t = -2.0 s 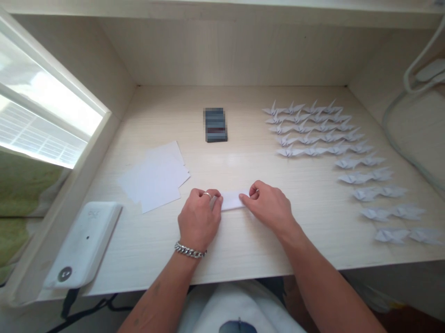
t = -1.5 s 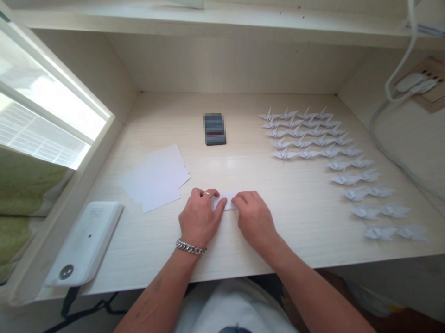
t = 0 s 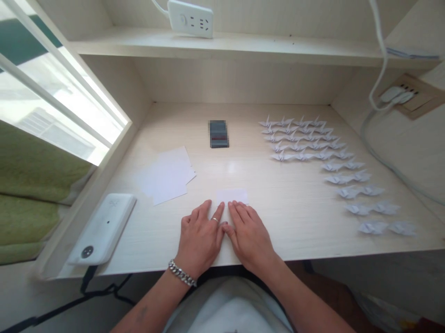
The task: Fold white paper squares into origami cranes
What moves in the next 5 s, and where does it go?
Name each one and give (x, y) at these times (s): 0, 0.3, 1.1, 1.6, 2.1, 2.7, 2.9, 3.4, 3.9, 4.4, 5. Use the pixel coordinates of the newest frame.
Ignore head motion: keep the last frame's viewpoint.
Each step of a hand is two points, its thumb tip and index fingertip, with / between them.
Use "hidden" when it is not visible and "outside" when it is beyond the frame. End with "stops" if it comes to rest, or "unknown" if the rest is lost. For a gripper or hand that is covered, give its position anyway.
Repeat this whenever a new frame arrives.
folded white paper square: (231, 199) (231, 200) (238, 202) (234, 204) (223, 196) (236, 199) (239, 194) (235, 179) (229, 172) stops
left hand: (221, 223)/(223, 205) (215, 220)/(223, 206) (233, 211)/(232, 214) (229, 199)/(230, 201) (215, 188)/(217, 191) (216, 193)/(216, 197) (214, 186)/(214, 188) (231, 178)/(227, 182) (223, 169)/(222, 172) (215, 169)/(218, 177) (214, 170)/(216, 180)
right hand: (225, 225)/(227, 204) (221, 226)/(223, 206) (245, 209)/(242, 200) (238, 200)/(235, 203) (253, 191)/(252, 196) (240, 188)/(241, 192) (242, 184)/(244, 189) (248, 174)/(245, 178) (236, 170)/(238, 174) (245, 174)/(241, 178) (249, 174)/(246, 180)

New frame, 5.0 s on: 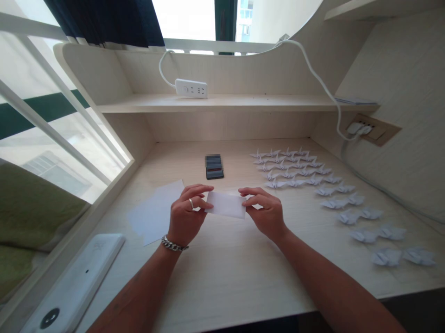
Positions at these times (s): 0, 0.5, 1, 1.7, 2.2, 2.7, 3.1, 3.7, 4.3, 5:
folded white paper square: (227, 204) (225, 208) (221, 219) (219, 220) (217, 222) (218, 226) (217, 226) (214, 222) (217, 225) (217, 225)
left hand: (211, 202)/(212, 212) (222, 209)/(221, 206) (225, 209)/(224, 211) (224, 211)/(224, 210) (223, 213)/(223, 211) (227, 216)/(225, 216) (226, 211)/(226, 211) (221, 210)/(222, 209) (223, 214)/(224, 216) (223, 214)/(225, 212)
right hand: (245, 204)/(243, 210) (233, 206)/(234, 204) (229, 212)/(227, 210) (229, 215)/(228, 211) (226, 214)/(227, 213) (228, 217)/(227, 215) (232, 213)/(229, 208) (227, 212)/(224, 207) (232, 209)/(226, 209) (226, 217)/(225, 214)

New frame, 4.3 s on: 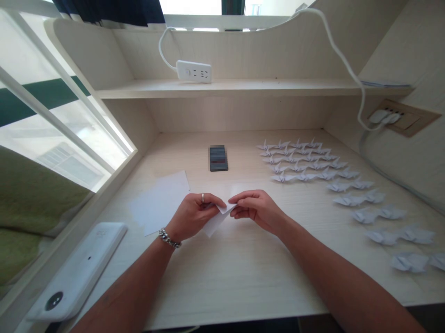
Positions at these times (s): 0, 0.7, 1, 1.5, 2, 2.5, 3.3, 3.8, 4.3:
left hand: (223, 207)/(225, 209) (224, 207)/(226, 205) (220, 198)/(223, 195) (226, 205)/(225, 203) (216, 193)/(219, 190) (223, 200)/(222, 198) (225, 205)/(223, 202) (225, 206)/(224, 204) (225, 205)/(224, 206)
right hand: (234, 202)/(228, 202) (227, 210)/(226, 207) stops

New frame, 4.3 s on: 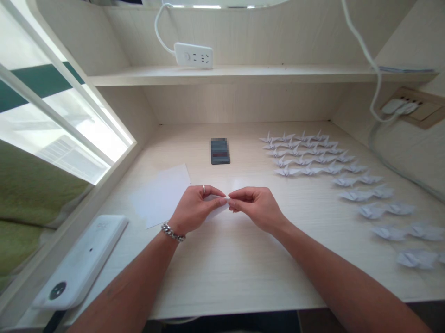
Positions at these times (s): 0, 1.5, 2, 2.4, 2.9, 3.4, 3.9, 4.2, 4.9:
folded white paper square: (218, 206) (218, 209) (218, 211) (220, 210) (221, 208) (220, 208) (217, 211) (216, 206) (214, 197)
left hand: (227, 199)/(226, 200) (228, 201)/(225, 205) (226, 199)/(224, 205) (228, 196)/(222, 207) (227, 193)/(223, 200) (229, 195)/(223, 205) (227, 199)/(224, 204) (221, 190)/(217, 197) (217, 187)/(214, 192)
right hand: (229, 203)/(227, 198) (228, 202)/(227, 202) (229, 199)/(230, 206) (226, 201)/(229, 208) (228, 197)/(232, 205) (227, 198)/(230, 205) (230, 199)/(233, 205) (232, 196)/(235, 203) (236, 190)/(238, 197)

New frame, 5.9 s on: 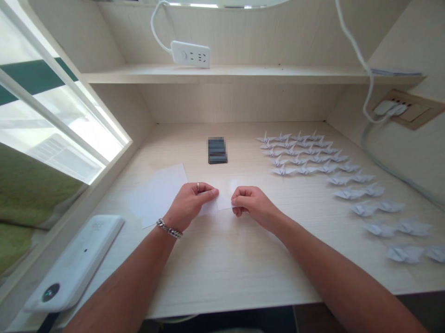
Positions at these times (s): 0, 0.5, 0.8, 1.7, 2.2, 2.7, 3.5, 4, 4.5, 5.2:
folded white paper square: (215, 203) (210, 198) (218, 203) (221, 223) (233, 211) (226, 207) (227, 199) (224, 206) (223, 211) (223, 210)
left hand: (222, 192)/(218, 197) (213, 188)/(210, 193) (221, 192)/(219, 198) (227, 207)/(228, 213) (214, 203)/(215, 209) (225, 198)/(224, 204) (222, 198)/(221, 196) (221, 198)/(223, 196) (223, 200)/(226, 200) (227, 197)/(226, 196)
right hand: (232, 203)/(234, 206) (239, 202)/(241, 205) (232, 198)/(232, 201) (230, 204)/(233, 209) (241, 193)/(245, 197) (231, 199)/(233, 196) (240, 181)/(235, 190) (231, 199)/(226, 194) (228, 201)/(229, 201) (226, 205)/(229, 201)

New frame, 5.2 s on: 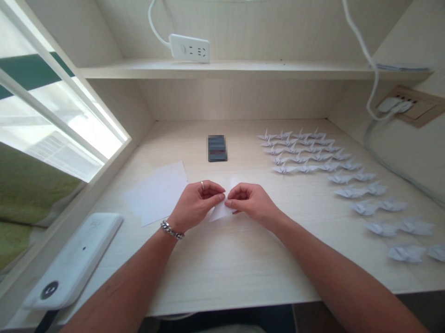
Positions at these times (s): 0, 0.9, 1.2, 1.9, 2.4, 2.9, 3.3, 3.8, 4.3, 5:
folded white paper square: (222, 208) (220, 206) (220, 206) (220, 206) (219, 203) (232, 189) (231, 200) (225, 202) (221, 206) (217, 207)
left hand: (226, 196)/(225, 194) (224, 195)/(224, 189) (224, 193)/(223, 189) (224, 192)/(223, 189) (221, 188)/(220, 186) (226, 196)/(225, 196) (228, 200)/(226, 197) (225, 193)/(226, 196) (227, 196)/(225, 195) (223, 195)/(224, 192)
right hand: (225, 203)/(228, 200) (224, 204)/(229, 200) (226, 202)/(229, 198) (225, 201)/(228, 197) (225, 200)/(227, 194) (231, 187)/(232, 196) (234, 187)/(236, 187) (230, 196)/(227, 197) (228, 197)/(226, 196) (228, 196)/(226, 191)

